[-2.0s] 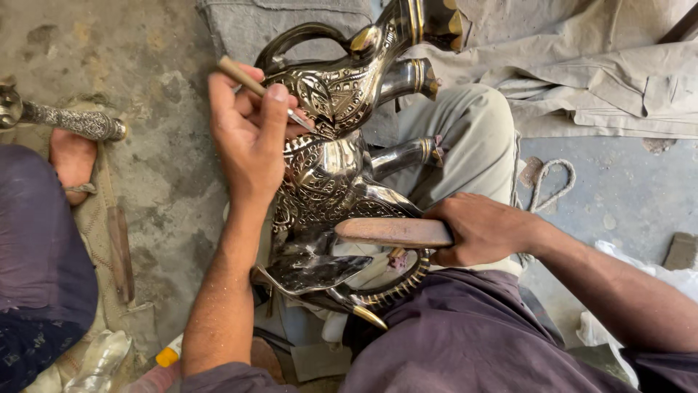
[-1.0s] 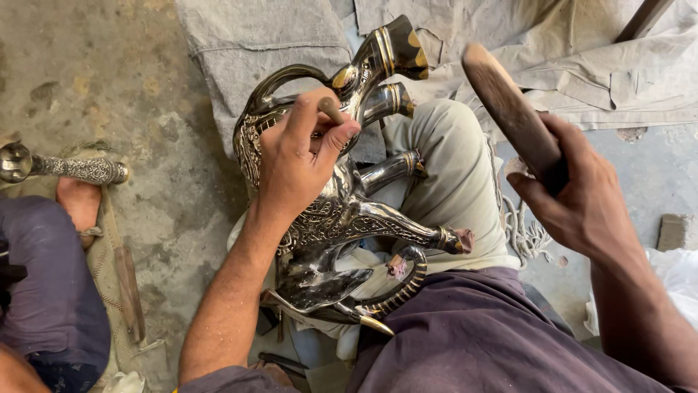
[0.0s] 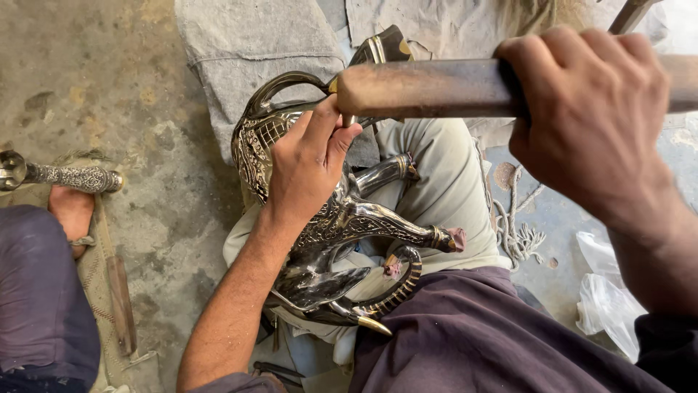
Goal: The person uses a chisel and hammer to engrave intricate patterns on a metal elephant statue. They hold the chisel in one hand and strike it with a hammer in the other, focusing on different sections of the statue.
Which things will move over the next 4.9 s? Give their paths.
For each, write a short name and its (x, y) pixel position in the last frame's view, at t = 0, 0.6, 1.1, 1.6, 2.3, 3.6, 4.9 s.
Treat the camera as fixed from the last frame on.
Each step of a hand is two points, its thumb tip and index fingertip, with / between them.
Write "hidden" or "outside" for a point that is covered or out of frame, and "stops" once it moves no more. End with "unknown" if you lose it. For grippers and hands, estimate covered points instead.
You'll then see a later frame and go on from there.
small metal chisel: (348, 119) (347, 119) (349, 124) (348, 129) (340, 126) (338, 118) (326, 156)
wooden mallet stick: (513, 87) (509, 81) (511, 88) (509, 93) (485, 69) (539, 49) (508, 104)
left hand: (358, 128)/(346, 95) (356, 130)/(343, 101) (356, 133)/(347, 106) (356, 133)/(344, 113) (351, 136)/(340, 120) (355, 126)/(341, 110) (343, 151)/(327, 137)
right hand: (517, 86)/(518, 55) (517, 81)/(520, 53) (514, 82)/(516, 59) (504, 92)/(516, 64) (527, 87)/(524, 60) (525, 72)/(522, 36) (522, 90)/(512, 82)

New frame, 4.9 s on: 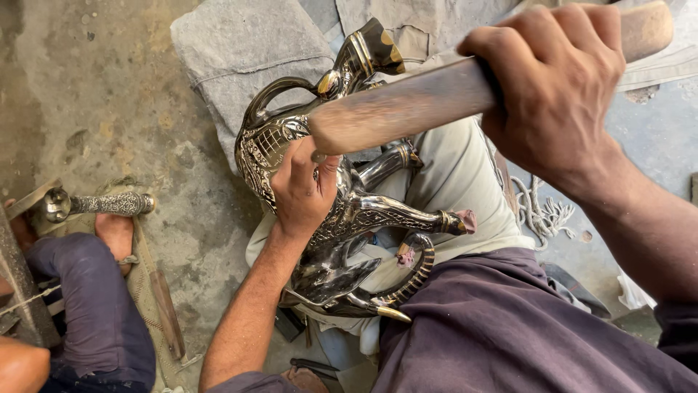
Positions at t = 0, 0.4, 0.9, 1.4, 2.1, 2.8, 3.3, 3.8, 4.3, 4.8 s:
small metal chisel: (320, 156) (322, 147) (319, 147) (318, 144) (341, 128) (339, 133) (342, 135) (343, 135) (322, 136) (300, 137)
wooden mallet stick: (489, 82) (447, 72) (432, 72) (442, 87) (490, 87) (462, 91) (488, 67) (478, 72) (483, 104) (491, 91)
left hand: (337, 149)/(318, 138) (335, 147)/(321, 142) (334, 146)/(319, 142) (331, 145)/(316, 138) (349, 141)/(339, 118) (345, 143)/(336, 122) (349, 144)/(339, 125) (349, 142)/(339, 124) (341, 140)/(344, 132) (316, 139)/(302, 127)
right hand: (502, 65)/(488, 59) (455, 83)/(450, 52) (449, 89)/(433, 55) (464, 71)/(447, 50) (504, 86)/(497, 62) (485, 92)/(481, 74) (493, 87)/(492, 60) (494, 98)/(486, 70) (483, 87)/(485, 74) (522, 117)/(520, 82)

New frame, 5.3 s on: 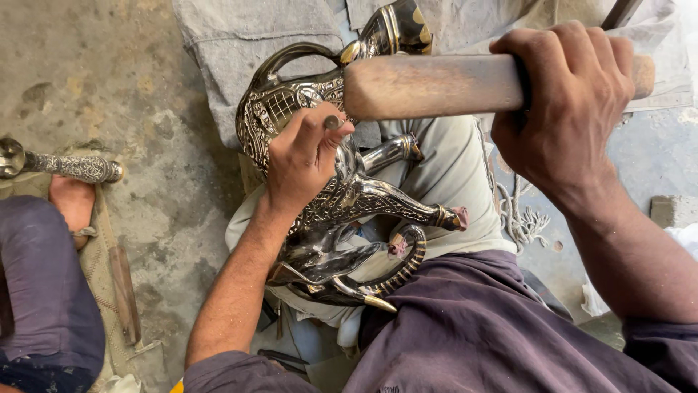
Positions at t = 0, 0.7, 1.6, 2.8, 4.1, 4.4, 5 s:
wooden mallet stick: (496, 84) (471, 86) (468, 56) (432, 86) (405, 92) (440, 85) (418, 105)
left hand: (348, 128)/(334, 112) (345, 132)/(335, 118) (335, 137)/(327, 124) (329, 151)/(331, 156) (331, 150)/(332, 135) (331, 147)/(336, 144) (338, 147)/(341, 138)
right hand: (531, 89)/(513, 63) (487, 74)/(489, 50) (496, 48)/(478, 20) (439, 69)/(447, 59) (468, 73)/(439, 39) (427, 55)/(430, 41) (445, 66)/(436, 46)

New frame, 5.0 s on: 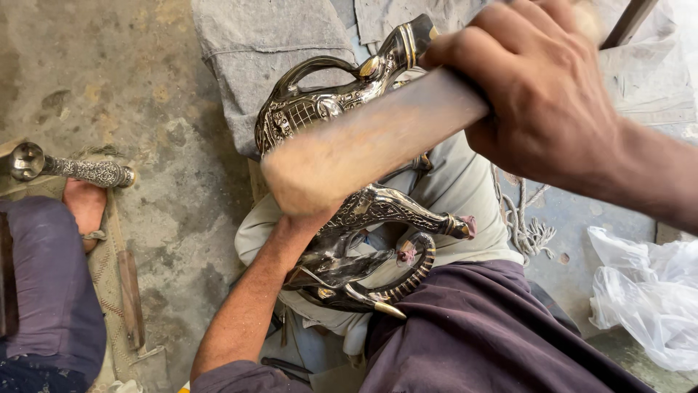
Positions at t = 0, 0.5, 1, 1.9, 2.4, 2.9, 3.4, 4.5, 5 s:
small metal chisel: hidden hidden hidden hidden hidden hidden (305, 138) hidden (373, 131)
wooden mallet stick: (431, 115) (405, 109) (431, 102) (456, 97) (459, 95) (449, 111) (505, 116) (476, 97) (495, 101)
left hand: (349, 156)/(352, 148) (340, 157)/(345, 139) (343, 160)/(342, 148) (342, 160)/(346, 150) (346, 157)/(344, 144) (353, 167)/(348, 149) (324, 142)/(307, 127) (342, 145)/(337, 124) (367, 126)/(378, 117)
right hand: (457, 79)/(449, 61) (467, 96)/(439, 46) (450, 66)/(465, 68) (440, 77)/(444, 61) (449, 75)/(468, 74) (460, 82)/(469, 80) (502, 96)/(500, 83) (486, 84)/(488, 70) (531, 112)/(523, 94)

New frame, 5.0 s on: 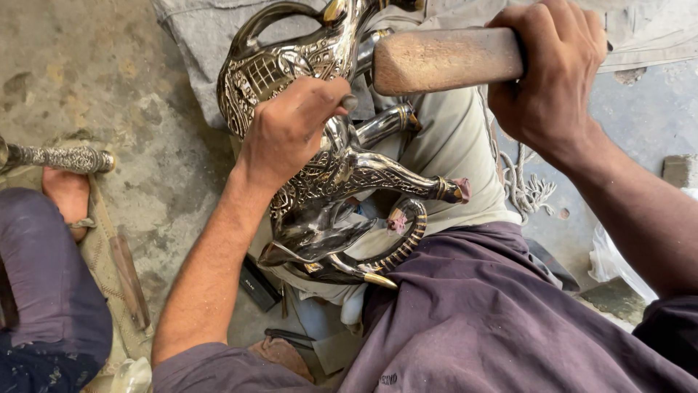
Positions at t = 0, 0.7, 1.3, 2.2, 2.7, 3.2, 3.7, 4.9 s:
engraved metal elephant statue: (330, 153) (330, 153) (330, 153) (330, 153) (330, 153) (330, 153) (330, 153) (286, 153)
small metal chisel: (347, 103) (348, 104) (340, 99) (296, 104) (203, 208) (311, 146) hidden (199, 212)
wooden mallet stick: (480, 57) (505, 41) (479, 58) (475, 79) (513, 130) (472, 93) (465, 86) (475, 150)
left hand: (341, 97)/(350, 86) (341, 104)/(349, 88) (338, 100)/(344, 90) (300, 108)/(298, 94) (222, 201)/(200, 199) (324, 139)/(311, 127) (326, 148)/(311, 129) (208, 212)/(197, 206)
right hand: (520, 65)/(509, 46) (498, 57)/(489, 36) (501, 69)/(489, 50) (490, 88)/(492, 71) (498, 175)/(514, 152) (484, 111)/(499, 77) (437, 68)/(436, 61) (454, 177)/(449, 155)

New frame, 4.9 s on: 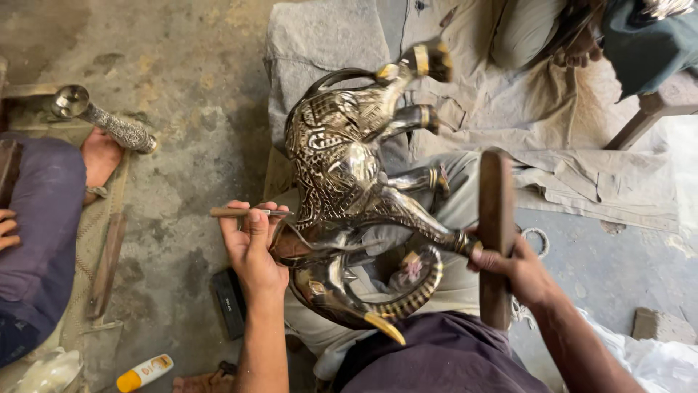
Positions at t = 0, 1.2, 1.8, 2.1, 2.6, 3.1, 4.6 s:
engraved metal elephant statue: (354, 186) (406, 212) (404, 222) (407, 228) (399, 220) stops
small metal chisel: (249, 212) (399, 289) (409, 293) (418, 297) (352, 249) (332, 185) (336, 173)
wooden mallet stick: (495, 238) (530, 232) (547, 224) (559, 212) (573, 216) (459, 93) (367, 114)
left hand: (257, 214)/(247, 206) (407, 289)/(403, 281) (411, 293)/(408, 287) (423, 294)/(421, 289) (366, 247)/(362, 245) (345, 178)/(334, 182) (353, 167)/(343, 170)
right hand: (474, 255)/(469, 236) (511, 229)/(508, 238) (522, 230)/(529, 238) (530, 215)/(533, 221) (543, 215)/(563, 213) (481, 120)/(472, 71) (365, 116)/(317, 95)

